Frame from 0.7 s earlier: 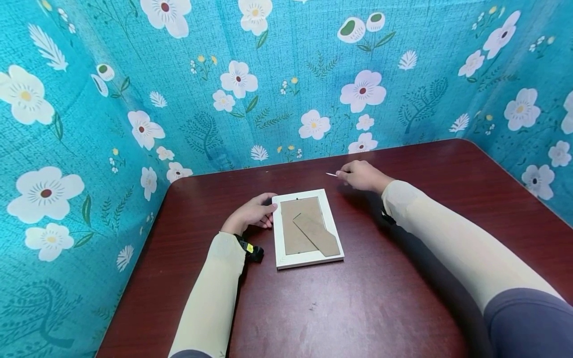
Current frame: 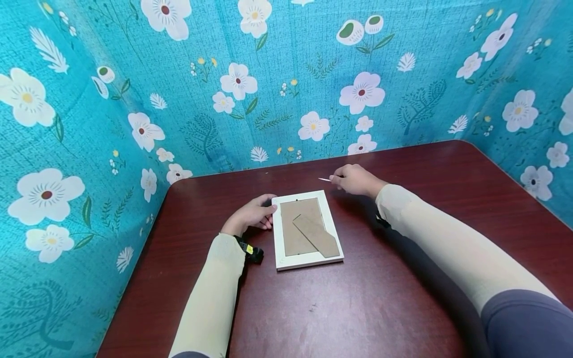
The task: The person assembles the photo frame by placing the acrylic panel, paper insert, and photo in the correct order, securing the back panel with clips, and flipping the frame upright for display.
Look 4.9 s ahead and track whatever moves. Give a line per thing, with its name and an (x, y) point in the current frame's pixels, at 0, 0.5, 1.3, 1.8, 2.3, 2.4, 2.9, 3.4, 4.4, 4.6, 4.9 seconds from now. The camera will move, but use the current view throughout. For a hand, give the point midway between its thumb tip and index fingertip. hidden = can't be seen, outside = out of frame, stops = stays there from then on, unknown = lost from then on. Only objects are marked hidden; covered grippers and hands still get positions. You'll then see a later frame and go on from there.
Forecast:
yellow and black screwdriver: (333, 181) (326, 185) (317, 191) (312, 193) (310, 194) stops
right hand: (338, 183) (332, 187) (322, 191) (317, 193) (316, 195) stops

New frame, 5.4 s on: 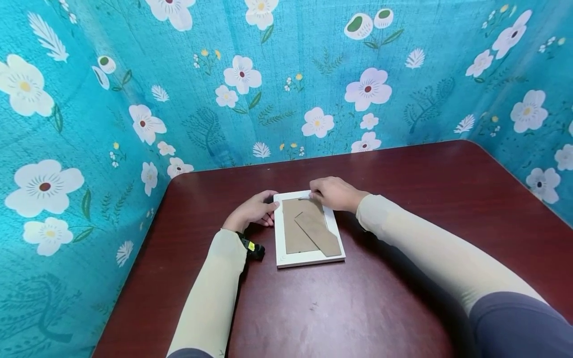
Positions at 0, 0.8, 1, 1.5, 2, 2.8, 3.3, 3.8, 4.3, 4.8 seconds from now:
yellow and black screwdriver: (312, 195) (314, 194) (315, 194) (329, 197) (337, 210) (338, 213) (339, 218) (338, 219) (331, 221) (334, 217)
right hand: (318, 197) (319, 196) (321, 196) (334, 198) (342, 212) (345, 217) (345, 220) (343, 221) (338, 222) (341, 217)

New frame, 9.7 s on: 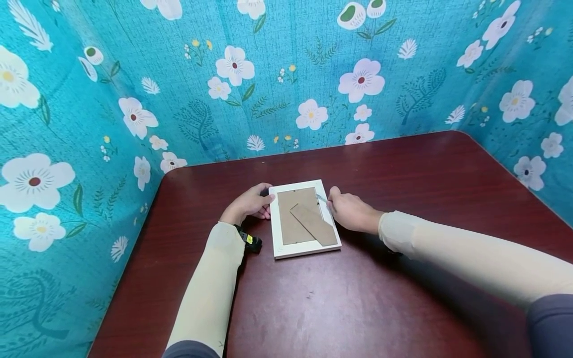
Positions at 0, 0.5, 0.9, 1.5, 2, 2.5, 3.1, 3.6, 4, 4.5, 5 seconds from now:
yellow and black screwdriver: (329, 203) (335, 198) (334, 205) (326, 216) (323, 224) (320, 233) (316, 239) stops
right hand: (335, 202) (339, 198) (337, 205) (332, 216) (330, 225) (327, 233) (324, 241) stops

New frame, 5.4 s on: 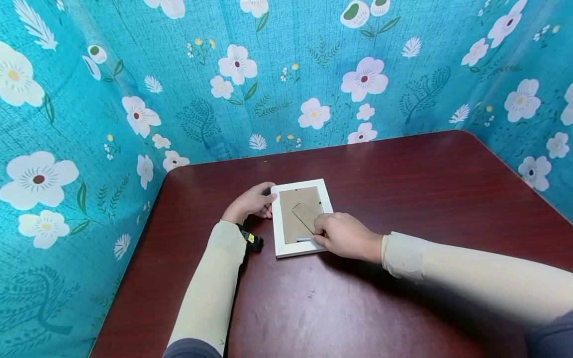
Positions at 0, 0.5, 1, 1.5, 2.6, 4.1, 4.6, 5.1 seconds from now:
yellow and black screwdriver: (313, 239) (313, 238) (313, 236) (314, 236) (307, 220) (295, 204) stops
right hand: (322, 239) (321, 238) (322, 237) (322, 237) (314, 219) (301, 204) stops

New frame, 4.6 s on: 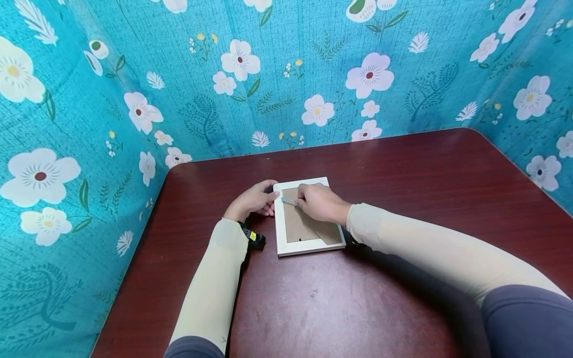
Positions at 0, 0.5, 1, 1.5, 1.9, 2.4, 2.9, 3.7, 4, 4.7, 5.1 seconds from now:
yellow and black screwdriver: (297, 205) (297, 205) (296, 205) (296, 205) (296, 204) (296, 205) (298, 205) (304, 203) (309, 201) (323, 203) (332, 200)
right hand: (302, 202) (302, 202) (303, 202) (302, 202) (302, 202) (304, 204) (305, 204) (309, 205) (318, 204) (331, 206) (338, 205)

